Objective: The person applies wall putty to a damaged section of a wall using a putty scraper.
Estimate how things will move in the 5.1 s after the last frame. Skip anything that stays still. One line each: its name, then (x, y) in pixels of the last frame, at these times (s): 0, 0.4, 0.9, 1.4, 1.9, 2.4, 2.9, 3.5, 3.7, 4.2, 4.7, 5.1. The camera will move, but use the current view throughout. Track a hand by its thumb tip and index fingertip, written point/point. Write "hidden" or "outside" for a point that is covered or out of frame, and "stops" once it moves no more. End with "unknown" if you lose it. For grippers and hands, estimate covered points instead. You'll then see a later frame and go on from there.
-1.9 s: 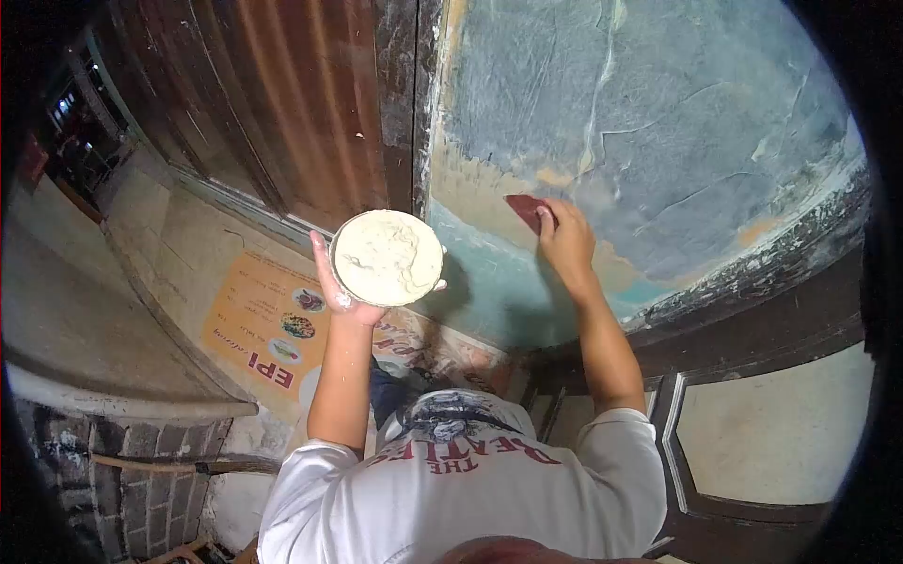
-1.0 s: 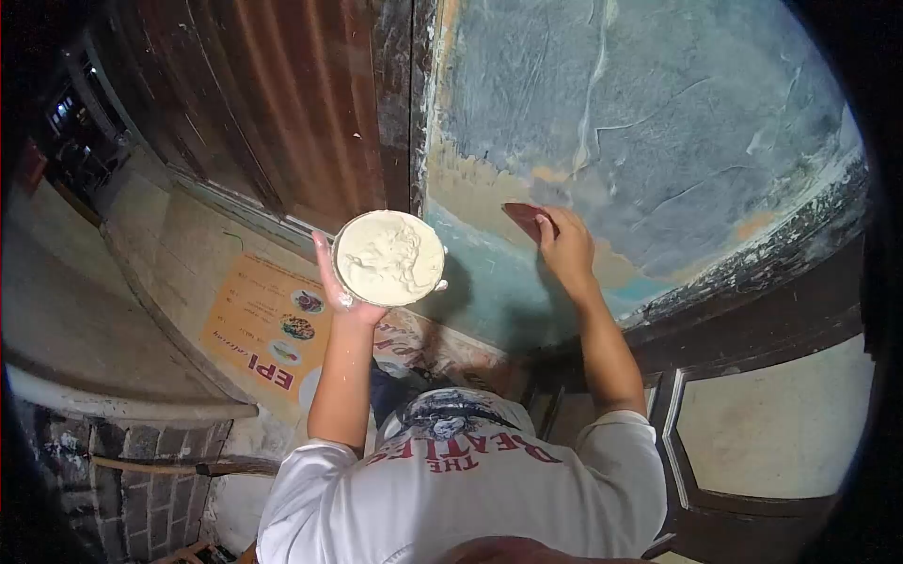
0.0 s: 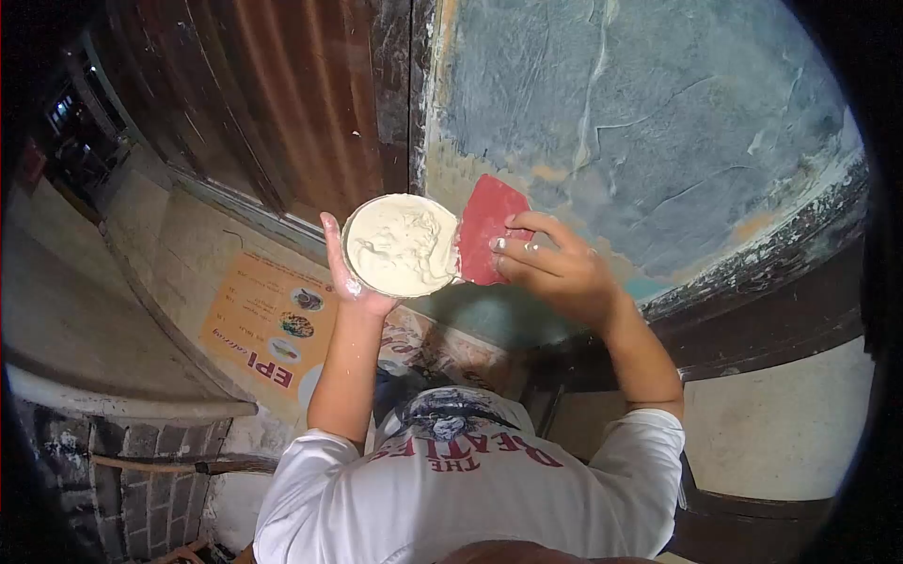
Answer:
round tub of cream putty: (402, 245) (403, 248) (408, 250) (400, 258) (396, 259) (393, 260) (392, 259) (394, 259) (395, 259) (398, 258) (414, 250) (429, 244)
red plastic putty scraper: (492, 230) (484, 237) (487, 235) (542, 203) (547, 206) (541, 209) (536, 211) (551, 203) (537, 218) (536, 222) (552, 211) (527, 211)
left hand: (319, 217)/(399, 198) (323, 219)/(403, 199) (326, 221)/(401, 203) (322, 236)/(391, 211) unknown
right hand: (518, 275)/(504, 263) (509, 280)/(496, 266) (514, 267)/(503, 257) (561, 203)/(562, 195) (562, 205)/(563, 197) unknown

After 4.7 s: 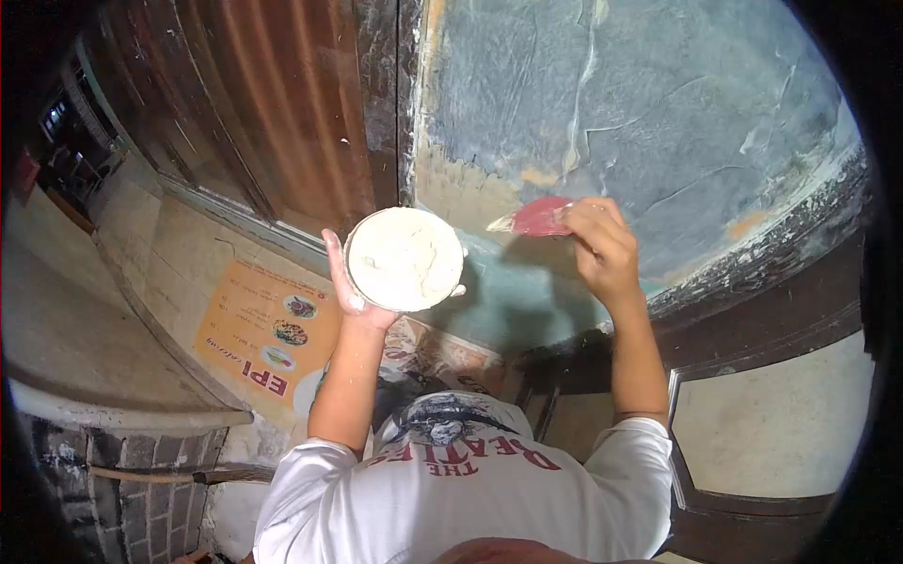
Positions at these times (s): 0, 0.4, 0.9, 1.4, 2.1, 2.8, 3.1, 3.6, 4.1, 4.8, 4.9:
red plastic putty scraper: (542, 217) (516, 219) (502, 229) (494, 246) (497, 251) (557, 214) (546, 222) (545, 216) (552, 210) (538, 228) (543, 221)
left hand: (322, 233)/(402, 211) (331, 218)/(419, 199) (326, 225)/(412, 206) (332, 227)/(414, 211) (342, 223)/(423, 210) (339, 229)/(421, 212) (326, 235)/(403, 214) (328, 237)/(402, 218) (328, 238)/(404, 219) (324, 244)/(390, 219) (325, 240)/(394, 220)
right hand: (578, 227)/(570, 214) (542, 264)/(530, 249) (520, 282)/(513, 263) (514, 292)/(508, 278) (515, 295)/(508, 280) (579, 218)/(579, 208) (562, 219)/(564, 212) (562, 216)/(565, 209) (570, 208)/(571, 201) (557, 224)/(559, 216) (560, 220)/(562, 212)

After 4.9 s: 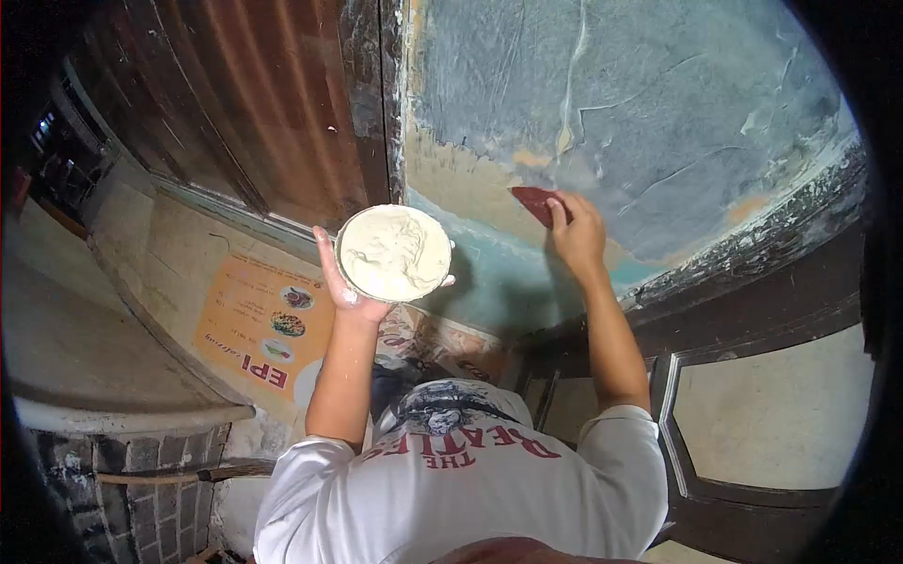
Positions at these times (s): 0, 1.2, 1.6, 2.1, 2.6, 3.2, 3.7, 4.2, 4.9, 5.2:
round tub of cream putty: (392, 252) (395, 254) (409, 247) (406, 250) (402, 253) (403, 255) (413, 257) (408, 256) (401, 257) (400, 256)
red plastic putty scraper: (538, 203) (560, 187) (511, 226) (491, 247) (474, 252) (473, 234) (476, 233) (548, 191) (546, 209) (553, 199)
left hand: (312, 231)/(382, 207) (313, 232)/(388, 206) (325, 218)/(408, 196) (326, 220)/(408, 201) (321, 223)/(402, 203) (321, 224)/(403, 206) (331, 222)/(418, 204) (324, 230)/(400, 207) stops
right hand: (555, 202)/(557, 194) (578, 193)/(579, 182) (539, 261)/(527, 252) (511, 292)/(501, 278) (501, 291)/(487, 280) (492, 282)/(482, 267) (506, 270)/(490, 251) (575, 203)/(575, 193) (565, 204)/(565, 198) (573, 199)/(574, 191)

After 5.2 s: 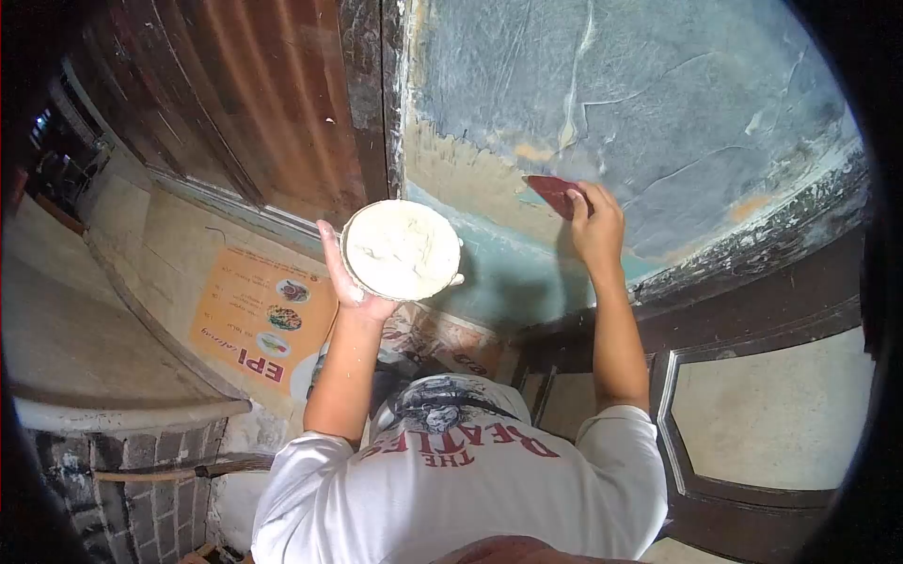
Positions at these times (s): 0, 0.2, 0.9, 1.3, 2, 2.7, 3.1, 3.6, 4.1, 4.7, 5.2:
round tub of cream putty: (399, 250) (400, 250) (399, 249) (402, 249) (404, 253) (406, 257) (441, 265) (432, 270) (387, 216) (376, 231) (384, 231)
red plastic putty scraper: (555, 193) (540, 205) (552, 199) (558, 191) (540, 208) (554, 187) (539, 225) (547, 215) (507, 154) (472, 178) (471, 188)
left hand: (317, 225)/(398, 202) (316, 226)/(394, 202) (315, 226)/(396, 202) (318, 225)/(397, 204) (320, 229)/(397, 206) (318, 231)/(399, 208) (346, 227)/(444, 206) (336, 227)/(427, 202) (292, 181)/(386, 155) (284, 185)/(379, 167) (300, 180)/(389, 170)
right hand: (575, 194)/(576, 186) (559, 204)/(561, 196) (572, 200)/(571, 191) (575, 194)/(577, 187) (557, 208)/(558, 200) (571, 187)/(573, 180) (546, 186)/(537, 187) (553, 178)/(550, 182) (528, 223)/(508, 199) (494, 252)/(472, 228) (491, 261)/(472, 237)

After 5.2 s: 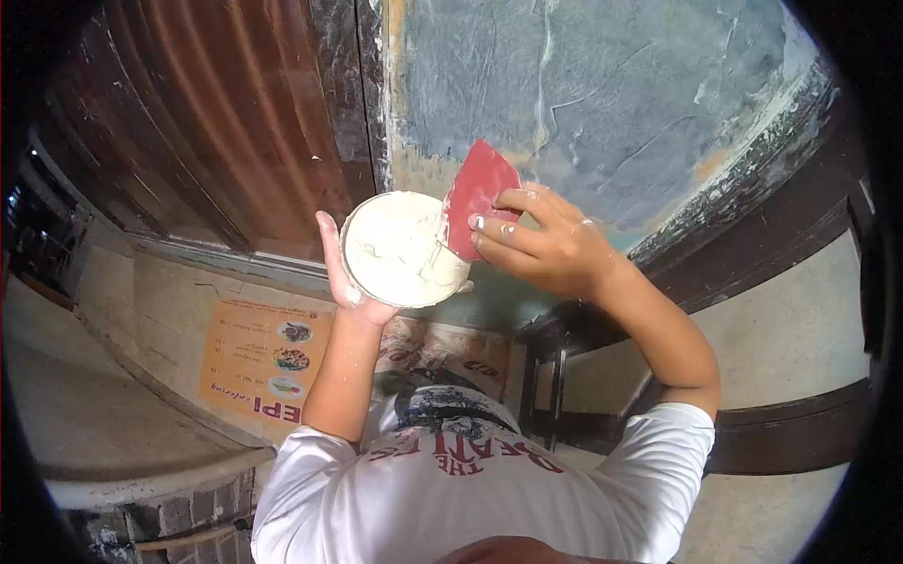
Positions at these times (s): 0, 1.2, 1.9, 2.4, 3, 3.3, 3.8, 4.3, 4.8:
round tub of cream putty: (405, 250) (405, 247) (378, 252) (381, 255) (382, 256) (384, 257) (383, 259) stops
red plastic putty scraper: (480, 199) (499, 187) (537, 198) (542, 196) (536, 205) (543, 194) (546, 199) (537, 202) (536, 206)
left hand: (319, 216)/(400, 195) (325, 214)/(406, 198) (296, 230)/(371, 207) (304, 230)/(376, 210) (307, 230)/(380, 210) (308, 233)/(375, 212) (304, 235)/(379, 212) (301, 240)/(371, 215) (301, 242)/(371, 218)
right hand: (506, 257)/(489, 239) (536, 210)/(517, 188) (551, 194)/(549, 185) (558, 193)/(560, 182) (555, 202)/(555, 191) (562, 192)/(563, 181) (562, 197)/(564, 187) (558, 199)/(558, 189) (556, 203)/(556, 193)

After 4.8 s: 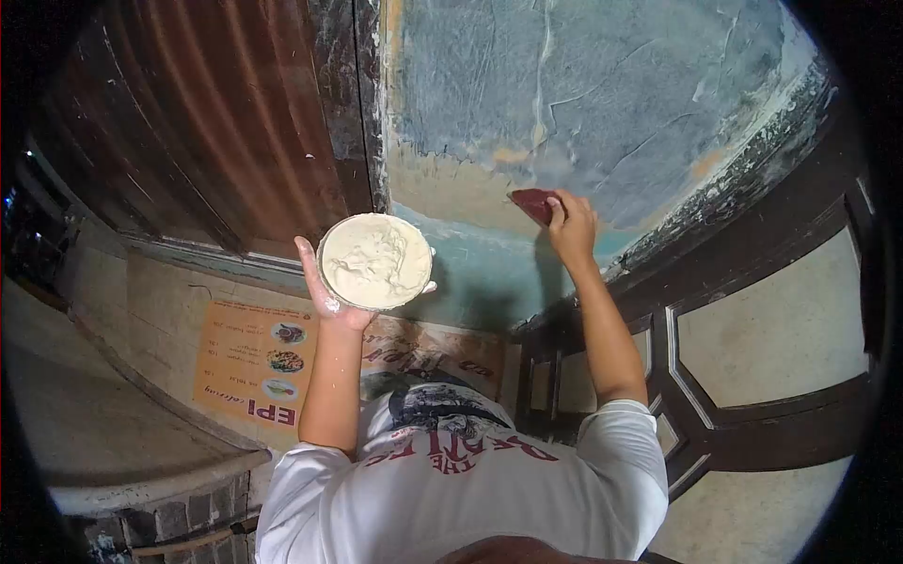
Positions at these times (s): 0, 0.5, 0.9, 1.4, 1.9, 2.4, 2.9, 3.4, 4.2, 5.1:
round tub of cream putty: (374, 262) (373, 263) (372, 265) (372, 266) (374, 266) (370, 267) (371, 264) (371, 267) (395, 280) (380, 255)
red plastic putty scraper: (533, 204) (527, 208) (526, 208) (528, 213) (532, 210) (531, 203) (533, 195) (533, 192) (494, 232) (458, 192)
left hand: (295, 241)/(366, 216) (294, 240)/(365, 216) (292, 245)/(362, 218) (293, 247)/(366, 220) (295, 246)/(369, 223) (291, 248)/(357, 222) (292, 247)/(360, 219) (293, 248)/(360, 222) (306, 252)/(388, 223) (295, 229)/(371, 203)
right hand: (553, 201)/(554, 191) (544, 204)/(544, 195) (542, 204)/(543, 194) (546, 207)/(546, 198) (547, 207)/(548, 198) (548, 199)/(549, 191) (552, 192)/(553, 184) (550, 190)/(551, 181) (488, 203)/(484, 205) (491, 244)/(468, 227)

